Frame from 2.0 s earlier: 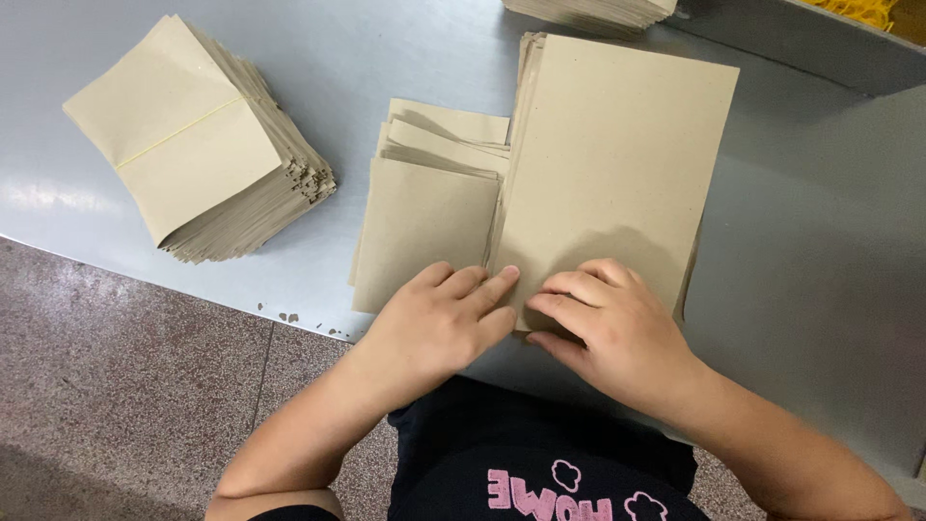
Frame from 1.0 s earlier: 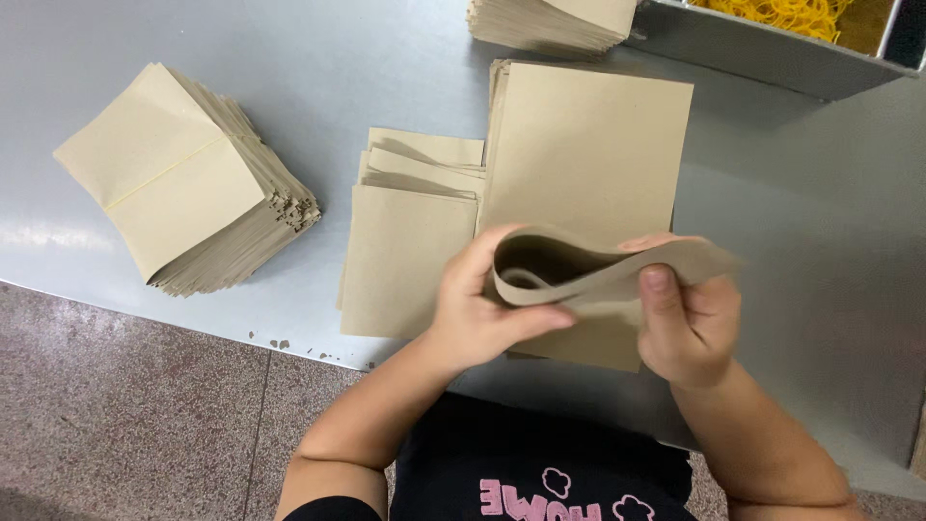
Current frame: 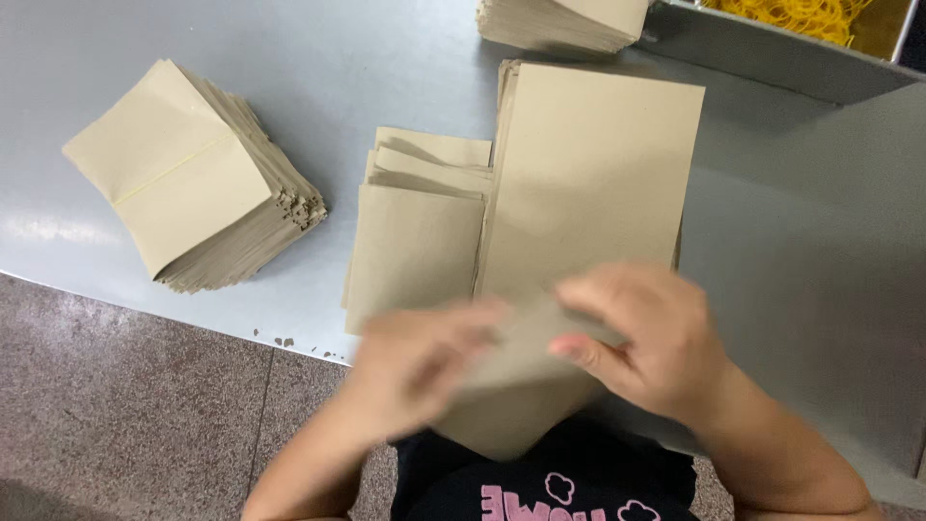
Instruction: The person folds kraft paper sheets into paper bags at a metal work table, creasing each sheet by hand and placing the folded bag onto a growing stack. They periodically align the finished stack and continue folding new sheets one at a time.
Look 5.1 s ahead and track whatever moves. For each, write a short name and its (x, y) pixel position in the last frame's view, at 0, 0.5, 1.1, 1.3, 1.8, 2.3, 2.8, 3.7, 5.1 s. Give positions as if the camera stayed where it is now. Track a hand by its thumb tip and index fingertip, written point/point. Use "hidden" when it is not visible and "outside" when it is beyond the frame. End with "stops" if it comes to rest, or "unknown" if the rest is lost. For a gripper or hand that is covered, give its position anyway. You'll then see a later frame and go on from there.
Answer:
kraft paper sheet: (521, 369) (418, 248) (418, 248) (418, 248) (418, 248) (418, 248) (418, 248) hidden hidden
kraft paper sheet: (593, 200) (593, 200) (593, 200) (589, 208) (598, 297) (599, 285) (594, 352) (400, 249) (400, 249)
kraft paper sheet: hidden hidden hidden hidden (592, 201) (592, 201) (592, 201) (588, 206) (658, 293)
left hand: (461, 338)/(466, 291) (399, 315)/(344, 219) (426, 307)/(391, 221) (464, 311)/(442, 235) (567, 340)/(562, 224) (547, 302)/(541, 278) (540, 375)/(505, 388) (468, 321)/(447, 256) (475, 425)/(413, 426)
right hand: (553, 342)/(572, 297) (534, 367)/(545, 327) (537, 358)/(542, 322) (537, 359)/(539, 339) (715, 321)/(728, 304) (646, 290)/(640, 260) (640, 283)/(647, 292) (574, 351)/(571, 338) (751, 231)/(748, 246)

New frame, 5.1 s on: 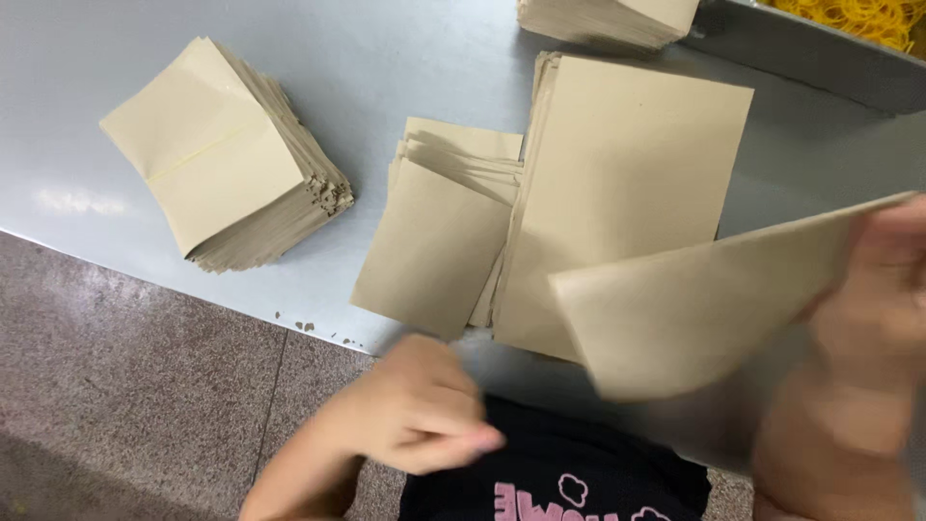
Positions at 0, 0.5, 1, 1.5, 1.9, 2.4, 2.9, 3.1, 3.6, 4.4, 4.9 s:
kraft paper sheet: (694, 304) (428, 266) (445, 241) (443, 231) (443, 231) (443, 231) (443, 231) (443, 231) hidden hidden hidden
kraft paper sheet: (629, 195) (629, 195) (629, 195) (629, 213) (610, 304) (635, 304) (612, 377) (610, 364) (419, 227) (430, 237) (430, 237)
kraft paper sheet: hidden hidden hidden hidden (621, 209) (621, 209) (621, 209) (621, 209) (621, 209) (568, 256) (630, 295)
left hand: (498, 428)/(434, 424) (384, 248)/(373, 217) (426, 327)/(410, 234) (511, 331)/(474, 215) (588, 326)/(592, 282) (556, 308)/(545, 274) (581, 393)/(524, 395) (529, 404)/(471, 399) (381, 233)/(321, 180) (542, 354)/(508, 196) (603, 314)/(613, 271)
right hand: (799, 245)/(793, 260) (562, 358)/(574, 300) (561, 367)/(564, 322) (607, 365)/(605, 349) (724, 318)/(775, 238) (695, 293)/(671, 261) (670, 299)/(671, 312) (682, 271)/(702, 288) (550, 369)/(555, 307) (663, 364)/(653, 346) (699, 279)/(691, 261)

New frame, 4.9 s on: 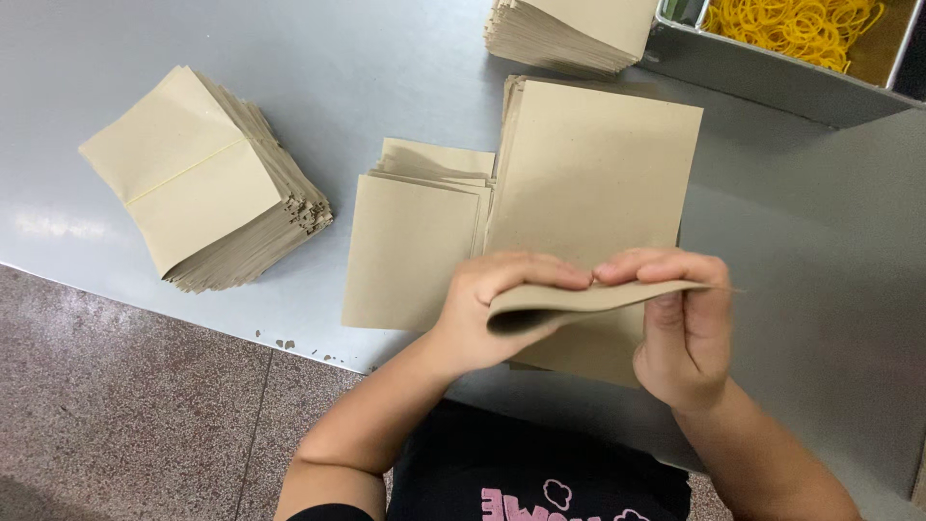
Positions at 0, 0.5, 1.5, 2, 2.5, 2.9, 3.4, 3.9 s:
kraft paper sheet: (600, 301) (558, 403) (420, 260) stops
kraft paper sheet: (596, 214) (596, 214) (596, 214) (596, 214) (596, 214) (596, 214) (586, 225) (589, 288)
left hand: (575, 320)/(581, 278) (560, 393)/(526, 392) (399, 260)/(331, 197) (498, 365)/(514, 335) (498, 364)/(505, 339) (491, 355)/(495, 338) (536, 357)/(493, 247) (576, 315)/(551, 259)
right hand: (662, 284)/(653, 267) (579, 349)/(596, 342) (540, 370)/(534, 324) (542, 365)/(532, 323) (538, 369)/(533, 327) (540, 372)/(534, 328) (579, 359)/(569, 340) (660, 300)/(736, 222)

